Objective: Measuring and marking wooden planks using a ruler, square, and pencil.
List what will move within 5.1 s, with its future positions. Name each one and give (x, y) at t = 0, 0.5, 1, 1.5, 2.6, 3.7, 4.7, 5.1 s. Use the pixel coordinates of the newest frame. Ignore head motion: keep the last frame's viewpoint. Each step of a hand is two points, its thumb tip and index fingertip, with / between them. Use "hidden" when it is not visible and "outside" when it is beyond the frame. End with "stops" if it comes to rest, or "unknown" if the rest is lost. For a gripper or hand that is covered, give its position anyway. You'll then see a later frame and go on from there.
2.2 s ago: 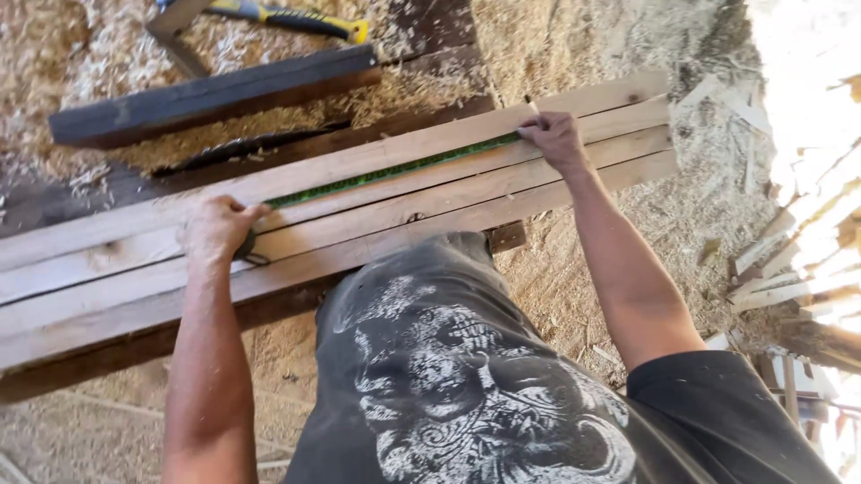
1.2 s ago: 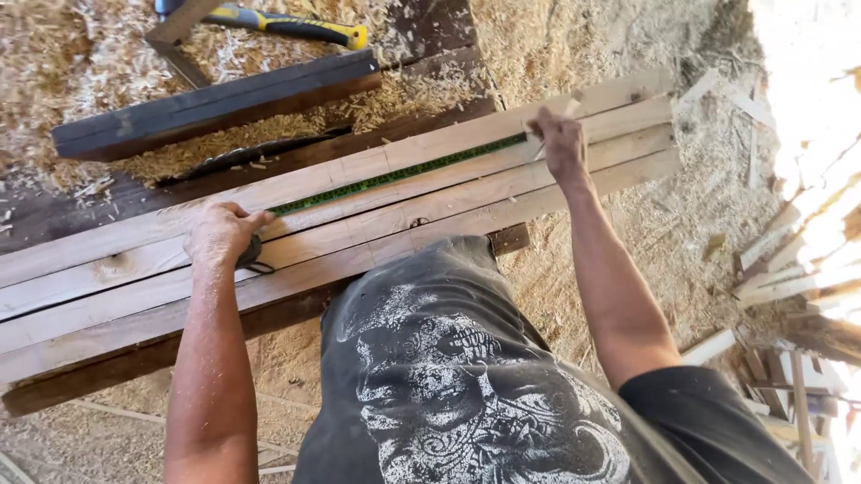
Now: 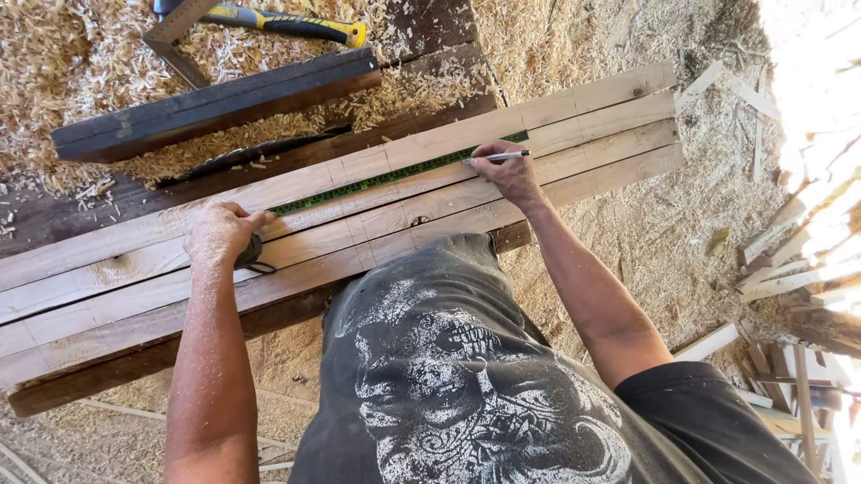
black tape measure with green blade: (249, 250) (251, 247) (249, 204) hidden (437, 62) stops
white pencil: (499, 156) (515, 151) (565, 161) (528, 182) (564, 228) (547, 231) (538, 225) (524, 186)
metal try square: (175, 24) (175, 24) (175, 24) (175, 24) outside (446, 129) (454, 153) (456, 152)
left hand: (274, 218)/(248, 227) (274, 217)/(249, 225) (267, 160)/(231, 133) (433, 63)/(428, 21) outside (397, 170)/(398, 160) (393, 174)/(413, 143) (383, 164)/(412, 138)
right hand: (473, 161)/(473, 159) (484, 157)/(485, 156) (542, 151)/(543, 149) (553, 152)/(527, 165) (552, 216)/(529, 228) (535, 226)/(517, 235) (525, 218)/(507, 228) (514, 167)/(494, 180)

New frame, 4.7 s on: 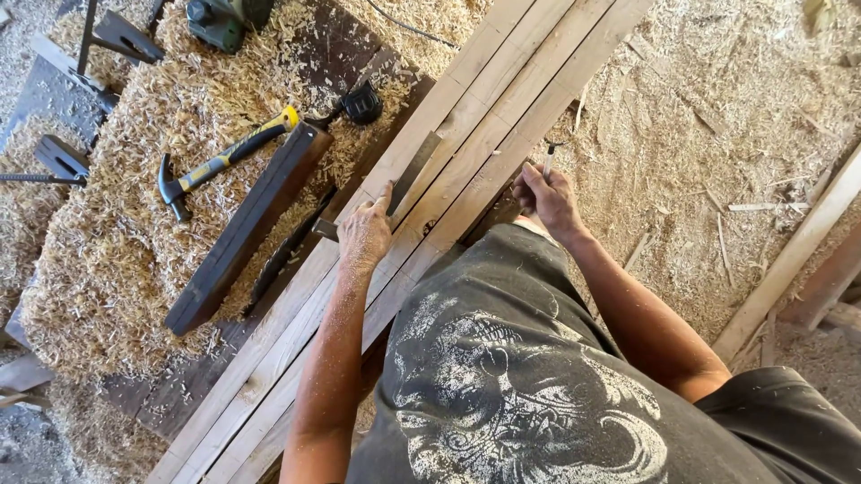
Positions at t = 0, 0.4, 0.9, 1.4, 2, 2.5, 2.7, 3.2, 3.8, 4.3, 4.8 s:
white pencil: (548, 164) (504, 141) (463, 142) (471, 137) (446, 186) (445, 187) (446, 181) (455, 199) (464, 219) (480, 209) (482, 206)
left hand: (389, 219)/(388, 183) (378, 217)/(385, 178) (380, 217)/(385, 179) (379, 218)/(382, 179) (378, 214)/(383, 177) (377, 214)/(383, 177) (377, 213)/(384, 177) (418, 236)/(420, 222) (363, 179)/(358, 158) (367, 171)/(359, 156) (385, 177)/(358, 156)
right hand: (529, 168)/(520, 187) (480, 136)/(477, 155) (450, 144)/(444, 138) (456, 139)/(448, 134) (434, 188)/(429, 177) (435, 187)/(429, 178) (434, 181)/(431, 178) (453, 241)/(449, 229) (459, 232)/(463, 237) (466, 225)/(483, 236) (463, 226)/(476, 233)

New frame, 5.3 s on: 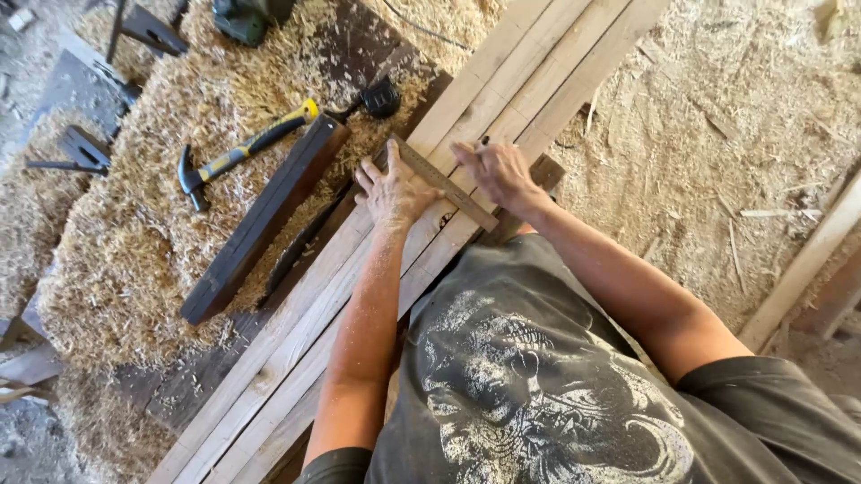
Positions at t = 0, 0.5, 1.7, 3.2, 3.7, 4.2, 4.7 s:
white pencil: (482, 145) (432, 143) (541, 208) (480, 117) (474, 126) (518, 156) (556, 182)
metal try square: (430, 173) (429, 171) (443, 172) (452, 148) (455, 144) stops
left hand: (447, 195)/(389, 136) (446, 193)/(389, 136) (455, 192)/(401, 133) (470, 169)/(411, 115) stops
right hand: (461, 160)/(487, 176) (419, 148)/(413, 140) (530, 210)/(527, 212) (457, 111)/(459, 116) (459, 127)/(456, 121) (503, 160)/(499, 153) (542, 184)/(535, 183)

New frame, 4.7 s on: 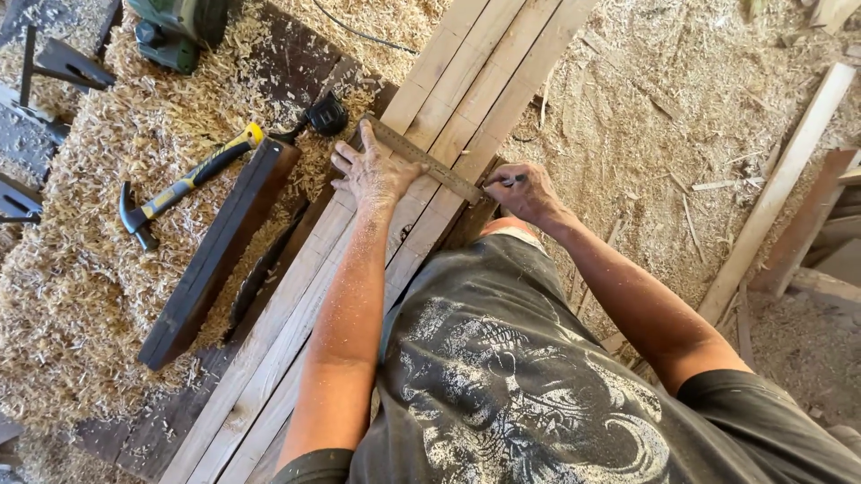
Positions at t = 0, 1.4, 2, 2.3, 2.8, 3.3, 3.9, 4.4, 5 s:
white pencil: (506, 180) (495, 215) (455, 207) (445, 201) (468, 168) (448, 171) (415, 170) (420, 157) (484, 89)
metal try square: (410, 152) (231, 329) (236, 328) (238, 328) (241, 326) (248, 330) (254, 334) stops
left hand: (428, 170)/(361, 119) (263, 353)/(253, 348) (268, 353)/(259, 347) (269, 351)/(260, 348) (270, 352)/(261, 352) (276, 356)/(268, 353) (281, 359)/(273, 355) (286, 362)/(278, 357) (291, 365)/(285, 365)
right hand: (493, 183)/(486, 183) (479, 213)/(475, 210) (442, 203)/(436, 202) (430, 202)/(426, 196) (453, 164)/(449, 160) (433, 175)/(429, 175) (401, 174)/(396, 169) (402, 162)/(399, 157) (462, 84)/(461, 110)

